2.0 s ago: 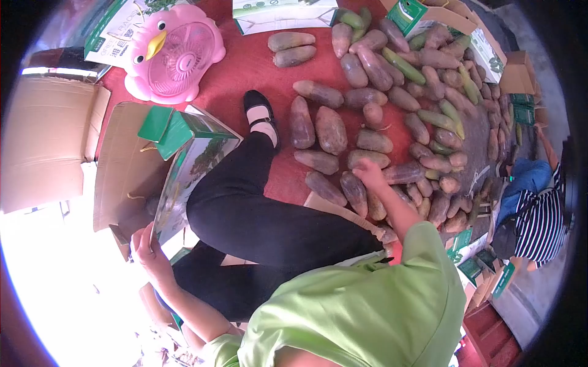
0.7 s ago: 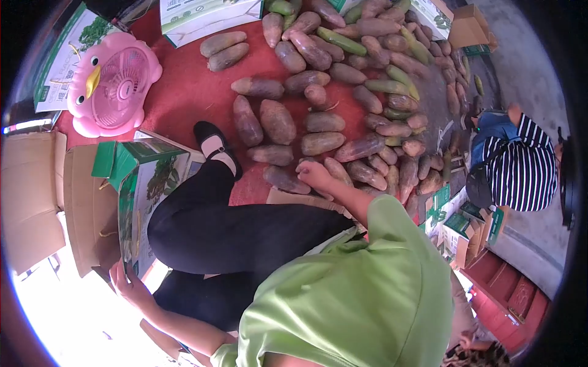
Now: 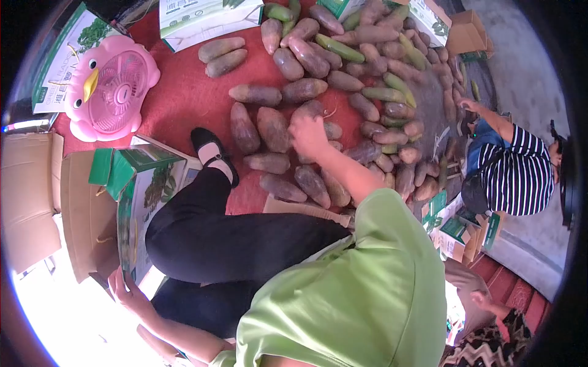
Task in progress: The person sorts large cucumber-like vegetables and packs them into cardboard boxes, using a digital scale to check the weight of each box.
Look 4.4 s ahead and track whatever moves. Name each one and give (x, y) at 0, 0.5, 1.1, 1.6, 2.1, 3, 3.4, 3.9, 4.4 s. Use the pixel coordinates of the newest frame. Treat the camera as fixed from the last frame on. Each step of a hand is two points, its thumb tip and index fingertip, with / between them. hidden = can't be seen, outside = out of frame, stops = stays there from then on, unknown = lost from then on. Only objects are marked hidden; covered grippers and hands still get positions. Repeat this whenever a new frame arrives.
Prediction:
grey-brown vegetable: (345, 81) (345, 81) (345, 81) (345, 86) (334, 87) (59, 218) hidden hidden hidden
left hand: (124, 275)/(119, 265) (123, 276)/(119, 269) (125, 282)/(117, 274) (124, 285)/(115, 276) (124, 283)/(118, 274) (130, 282)/(122, 268) stops
right hand: (297, 141)/(295, 132) (327, 94)/(330, 83) (343, 102)/(339, 86) (340, 84)/(344, 96) (341, 93)/(338, 96) (72, 212)/(66, 184) (123, 230)/(116, 223) (61, 212)/(54, 205) (239, 174)/(234, 168)

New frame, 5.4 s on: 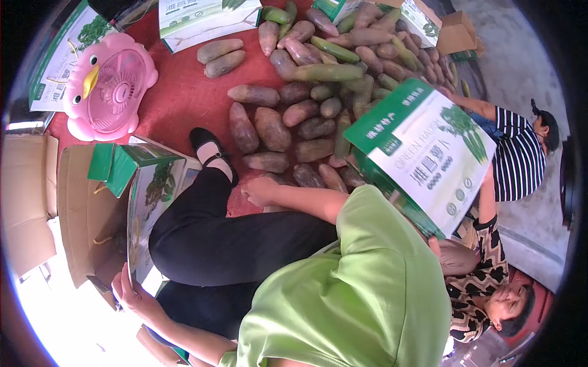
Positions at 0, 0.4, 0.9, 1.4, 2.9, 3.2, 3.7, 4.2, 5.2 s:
green vegetable with a thin root: hidden (342, 112) (342, 112) (342, 112) (342, 112) (342, 112) (344, 118) (321, 113) (100, 248)
right hand: (252, 198)/(249, 196) (253, 195)/(250, 193) (265, 186)/(261, 184) (267, 185)/(264, 184) (352, 149)/(350, 132) (343, 137)/(354, 119) (347, 126)/(351, 126) (350, 133)/(337, 121) (101, 248)/(102, 221)

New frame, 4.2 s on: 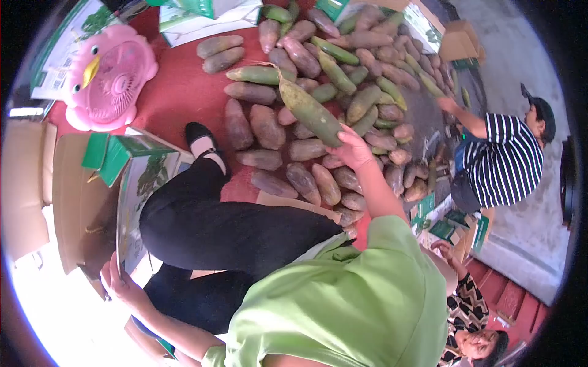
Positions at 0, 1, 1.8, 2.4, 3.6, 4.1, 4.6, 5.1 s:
green vegetable with a thin root: (311, 112) (91, 235) hidden hidden hidden hidden hidden hidden
long green vegetable: (254, 74) (254, 74) (254, 74) (251, 75) (244, 88) (131, 105) (102, 236) (102, 236)
left hand: (120, 272)/(113, 256) (123, 277)/(114, 256) (122, 273)/(114, 255) (123, 273)/(114, 253) (122, 274)/(113, 256) (120, 272)/(112, 258) (120, 272)/(111, 258) (116, 272)/(102, 263)
right hand: (342, 133)/(330, 121) (91, 235)/(94, 209) (231, 113)/(230, 109) (264, 80)/(263, 73) (265, 100)/(261, 101) (169, 101)/(162, 81) (73, 223)/(69, 200) (242, 123)/(239, 117)

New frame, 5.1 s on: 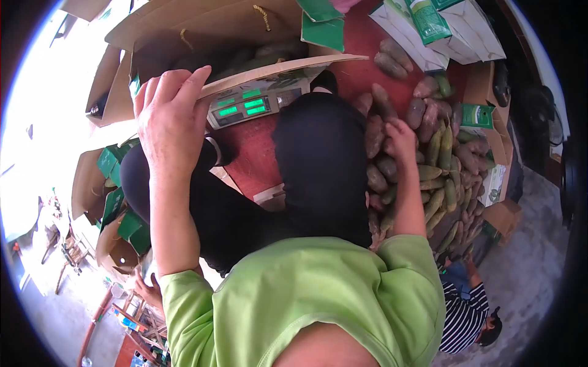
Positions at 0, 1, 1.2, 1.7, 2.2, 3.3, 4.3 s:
olive-green vegetable: hidden (429, 195) (429, 195) (429, 195) (413, 169) (246, 30) hidden
left hand: (202, 98)/(207, 71) (204, 89)/(210, 65) (202, 91)/(209, 64) (209, 93)/(218, 66) (205, 103)/(216, 87) (197, 101)/(202, 85) (199, 95)/(205, 78)
right hand: (387, 125)/(387, 119) (403, 144)/(403, 141) (418, 169)/(420, 169) (398, 201)/(411, 202) (403, 178)/(417, 172) (325, 9)/outside (357, 166)/(359, 162)

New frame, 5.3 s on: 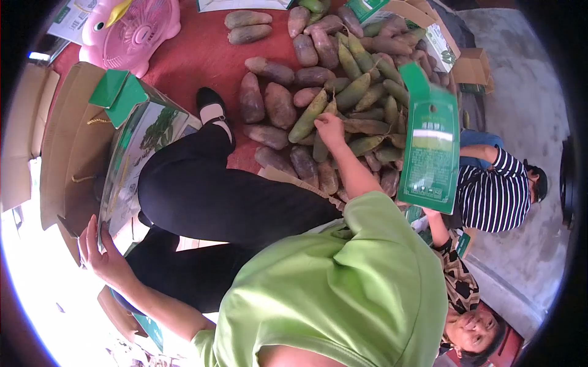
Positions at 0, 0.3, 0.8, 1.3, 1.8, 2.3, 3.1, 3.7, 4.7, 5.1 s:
yellow-green vegetable with a root: (323, 136) (323, 136) (323, 136) (323, 136) (333, 121) (327, 97) (297, 111) (256, 59) (118, 154) (118, 154)
left hand: (99, 227)/(92, 216) (100, 231)/(93, 217) (101, 230)/(95, 217) (101, 229)/(95, 217) (100, 230)/(93, 217) (100, 229)/(92, 219) (101, 235)/(94, 228) (104, 240)/(99, 231) (101, 238)/(92, 230) (100, 233)/(89, 226)
right hand: (315, 121)/(318, 119) (319, 126)/(321, 124) (329, 139)/(333, 139) (322, 134)/(340, 129) (317, 136)/(337, 129) (327, 102)/(325, 92) (294, 118)/(299, 99) (240, 91)/(245, 55) (191, 79)/(188, 68) (279, 146)/(279, 139)

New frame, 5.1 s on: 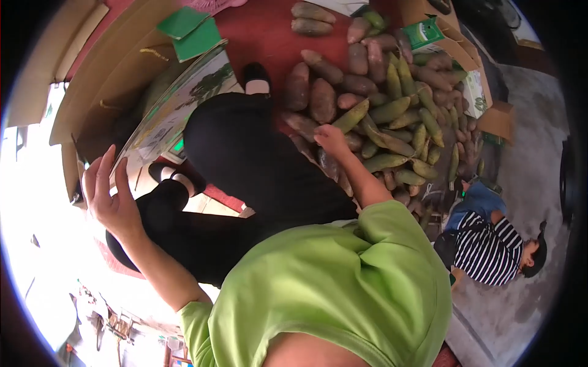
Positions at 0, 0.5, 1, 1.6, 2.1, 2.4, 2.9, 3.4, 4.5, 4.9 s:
open green and white cardboard box: (138, 96) (138, 96) (138, 96) (138, 96) (138, 96) (138, 96) (145, 94) (134, 106) (169, 300) (202, 291)
left hand: (120, 160)/(112, 148) (122, 161)/(107, 152) (121, 161)/(107, 153) (121, 157)/(109, 149) (50, 203)/(54, 187) (72, 173)/(81, 162) (76, 171)/(90, 159) (83, 175)/(89, 171) (172, 331)/(174, 323) (188, 322)/(194, 316)
right hand: (315, 138)/(316, 131) (322, 139)/(324, 135) (327, 138)/(328, 138) (339, 125)/(340, 129) (313, 85)/(313, 85) (235, 23)/(231, 17) (213, 25)/(213, 19) (203, 23)/(191, 12) (230, 219)/(230, 206) (182, 267)/(177, 260)

